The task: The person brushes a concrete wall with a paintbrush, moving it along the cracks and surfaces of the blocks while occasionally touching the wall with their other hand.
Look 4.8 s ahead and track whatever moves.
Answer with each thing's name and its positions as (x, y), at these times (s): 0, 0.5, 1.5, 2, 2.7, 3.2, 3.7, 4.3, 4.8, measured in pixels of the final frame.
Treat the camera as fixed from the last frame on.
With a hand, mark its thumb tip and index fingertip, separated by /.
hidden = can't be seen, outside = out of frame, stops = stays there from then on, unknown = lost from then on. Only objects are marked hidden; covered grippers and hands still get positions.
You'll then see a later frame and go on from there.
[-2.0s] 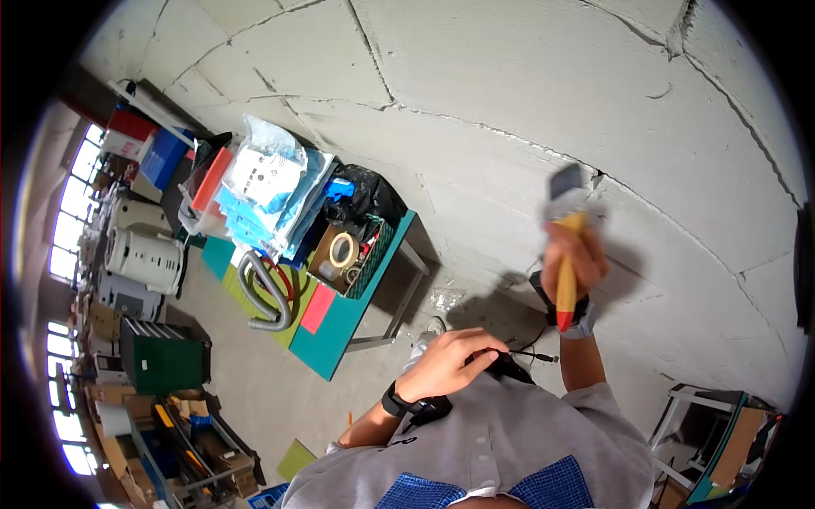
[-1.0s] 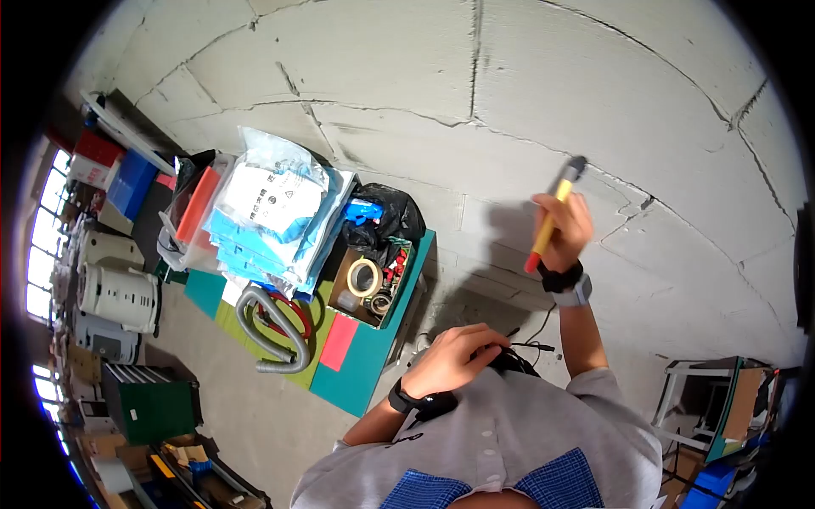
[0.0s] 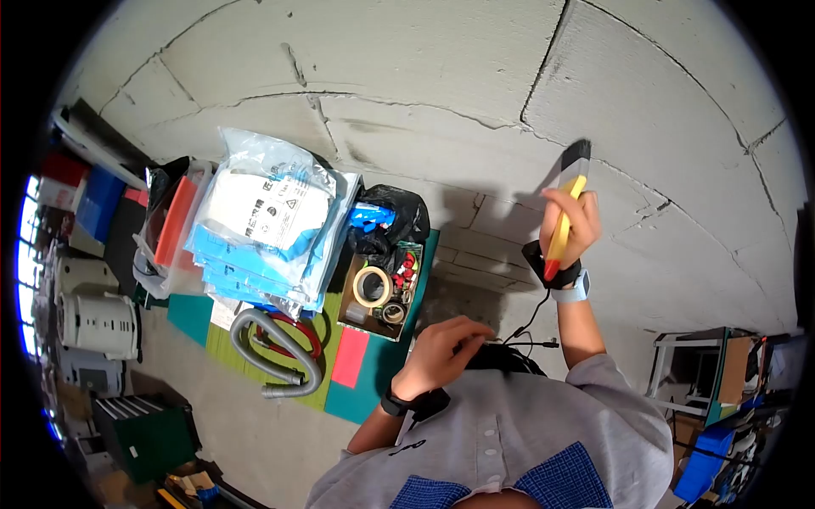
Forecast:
yellow-handled paintbrush: (568, 204) (640, 231) (637, 263) (632, 260) (634, 261) (638, 260) (623, 264) (635, 262) (630, 259)
left hand: (479, 337)/(489, 329) (531, 346)/(540, 340) (576, 351)/(580, 347) (564, 355)/(570, 350) (720, 451)/(719, 447) (729, 440)/(723, 431) (625, 366)/(637, 359) (543, 351)/(549, 346) (613, 381)/(621, 373)
right hand: (543, 197)/(537, 189) (629, 224)/(632, 218) (633, 250)/(630, 245) (628, 250)/(623, 246) (631, 250)/(625, 244) (636, 246)/(631, 240) (624, 253)/(618, 249) stops

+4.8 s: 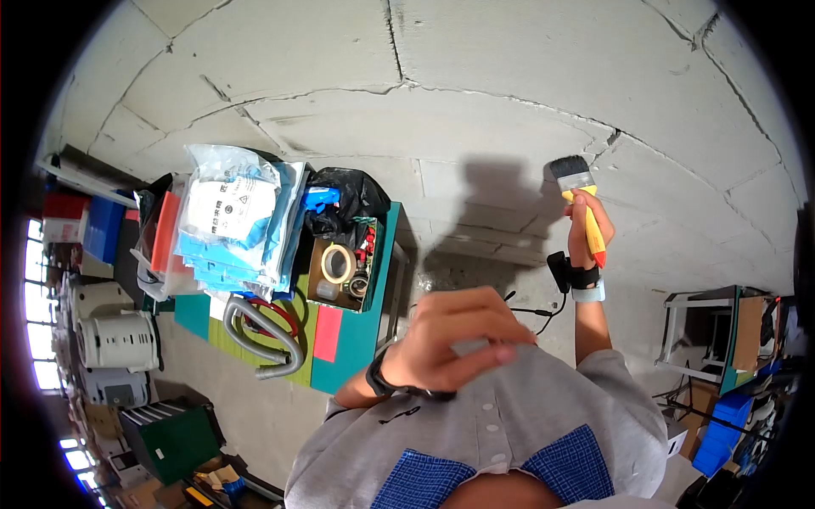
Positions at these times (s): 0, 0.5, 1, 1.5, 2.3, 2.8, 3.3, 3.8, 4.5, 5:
yellow-handled paintbrush: (583, 205) (590, 193) (583, 198) (563, 203) (567, 222) (581, 213) (601, 202) (621, 186) (497, 153) (517, 164)
left hand: (510, 346)/(525, 337) (479, 317)/(490, 312) (484, 314)/(496, 309) (443, 307)/(453, 302) (458, 297)/(467, 296) (527, 299)/(533, 297) (572, 302)/(575, 300) (535, 297)/(540, 294) (408, 270)/(419, 269) (442, 273)/(453, 273)
right hand: (577, 193)/(570, 188) (587, 184)/(580, 179) (580, 189)/(574, 184) (560, 190)/(555, 186) (569, 208)/(564, 205) (577, 203)/(571, 200) (587, 191)/(585, 183) (621, 181)/(635, 160) (494, 145)/(491, 120) (513, 164)/(519, 138)

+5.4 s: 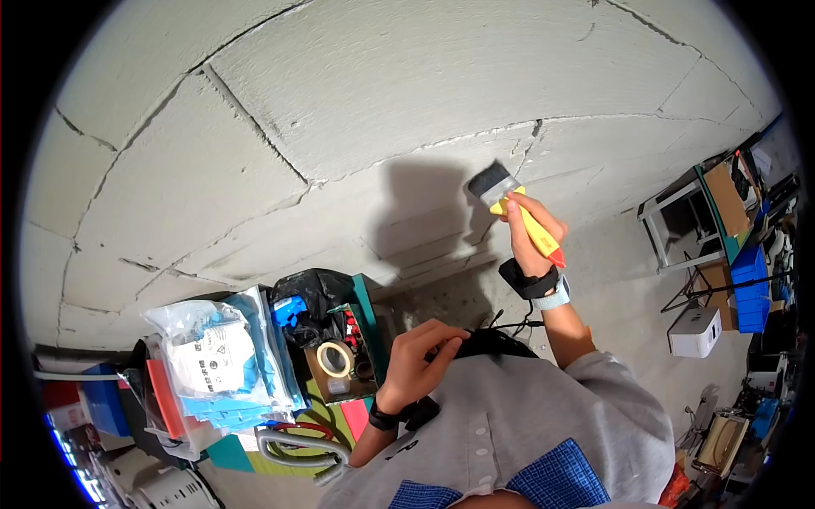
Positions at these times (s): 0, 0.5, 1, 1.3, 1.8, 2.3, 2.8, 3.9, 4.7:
yellow-handled paintbrush: (514, 211) (518, 207) (523, 203) (520, 214) (530, 213) (518, 196) (511, 206) (501, 236) (483, 212)
left hand: (454, 336)/(463, 331) (460, 332)/(470, 329) (471, 337)/(481, 334) (466, 339)/(476, 335) (476, 340)/(484, 334) (479, 337)/(487, 333) (462, 338)/(471, 332) (472, 338)/(480, 332) (465, 343)/(473, 337)
right hand: (508, 198)/(510, 184) (507, 198)/(505, 191) (516, 194)/(513, 186) (512, 205)/(509, 201) (524, 201)/(522, 197) (505, 202)/(513, 178) (502, 206)/(501, 187) (495, 231)/(496, 214) (476, 216)/(477, 195)

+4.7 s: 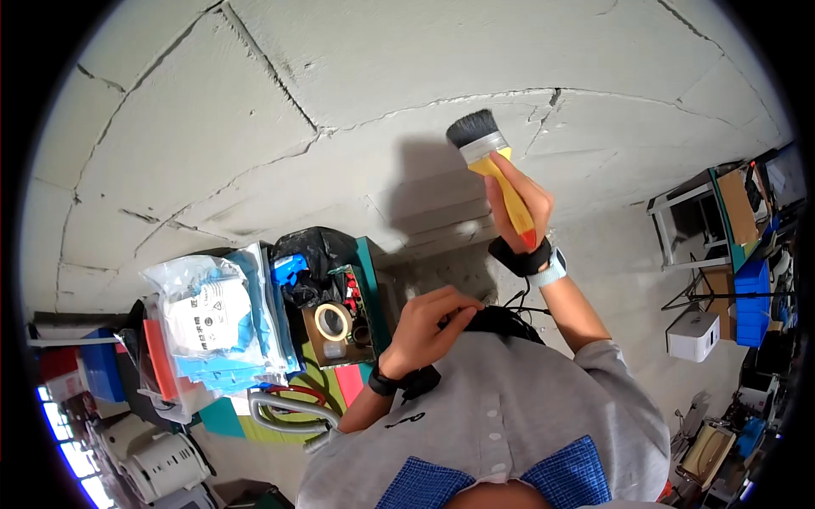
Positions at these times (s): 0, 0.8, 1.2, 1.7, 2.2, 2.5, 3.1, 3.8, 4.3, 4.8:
yellow-handled paintbrush: (495, 173) (510, 186) (535, 167) (516, 159) (509, 159) (509, 187) (498, 174) (494, 195) (500, 200) (477, 175)
left hand: (467, 308)/(477, 303) (498, 298)/(503, 292) (539, 291)/(539, 288) (547, 279)/(548, 273) (546, 304)/(547, 299) (558, 304)/(560, 299) (479, 326)/(484, 318) (430, 332)/(437, 327) (444, 331)/(452, 325) (458, 317)/(465, 309)
right hand: (488, 178)/(490, 155) (503, 186)/(500, 164) (530, 167)/(523, 144) (507, 168)/(506, 142) (499, 167)/(500, 142) (499, 193)/(498, 173) (490, 180)/(490, 161) (487, 195)/(486, 178) (495, 199)/(496, 186) (465, 183)/(471, 154)

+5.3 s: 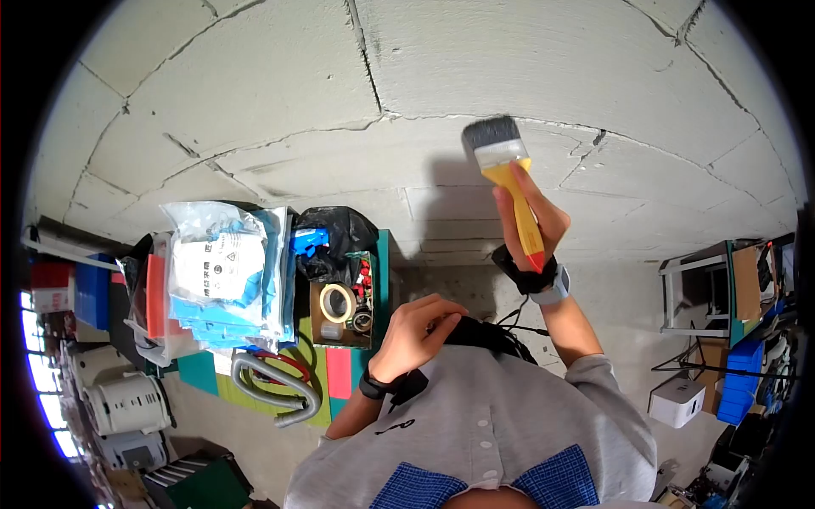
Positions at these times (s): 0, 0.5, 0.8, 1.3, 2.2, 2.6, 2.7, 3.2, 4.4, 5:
yellow-handled paintbrush: (512, 185) (505, 194) (501, 207) (508, 212) (527, 201) (507, 180) (472, 176) (395, 180) (415, 182) (467, 202)
left hand: (455, 314)/(461, 309) (460, 314)/(467, 309) (463, 311)/(470, 306) (471, 318)/(476, 313) (466, 318)/(473, 314) (428, 321)/(434, 315) (422, 321)/(428, 315) (405, 315)/(412, 310) (419, 328)/(426, 322) (436, 321)/(443, 314)
right hand: (493, 187)/(508, 161) (496, 196)/(505, 176) (494, 203)/(500, 183) (499, 211)/(504, 194) (515, 196)/(518, 175) (491, 170)/(504, 169) (459, 167)/(466, 170) (395, 190)/(374, 176) (409, 187)/(401, 177) (460, 195)/(462, 179)

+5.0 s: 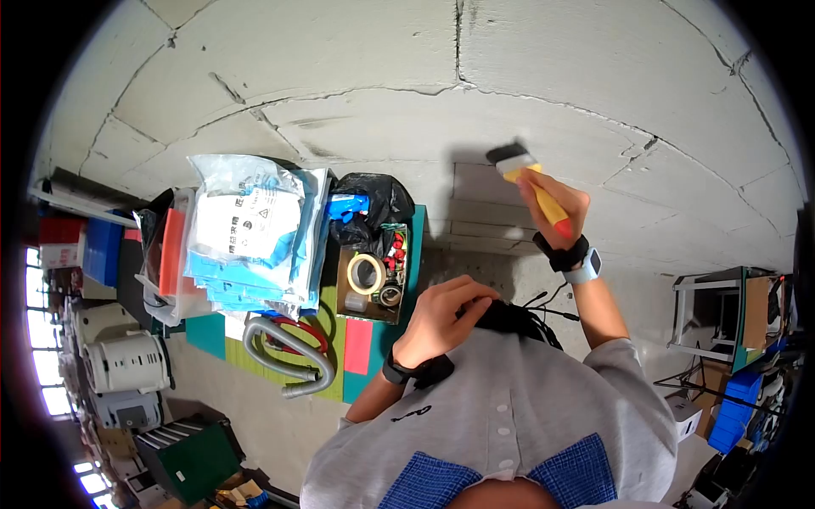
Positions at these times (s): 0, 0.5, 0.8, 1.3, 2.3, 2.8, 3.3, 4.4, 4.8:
yellow-handled paintbrush: (528, 183) (551, 184) (546, 198) (555, 194) (526, 176) (503, 180) (495, 192) (462, 168) (539, 189)
left hand: (483, 299)/(491, 292) (494, 300)/(501, 295) (499, 301)/(507, 297) (504, 299)/(510, 295) (492, 294)/(498, 288) (467, 286)/(475, 281) (455, 283)/(462, 279) (494, 290)/(501, 286) (497, 292)/(504, 287)
right hand: (521, 175)/(527, 160) (544, 182)/(548, 170) (541, 190)/(545, 181) (547, 188)/(551, 185) (516, 182)/(522, 165) (498, 182)/(500, 169) (491, 186)/(492, 173) (458, 180)/(455, 164) (533, 192)/(537, 179)

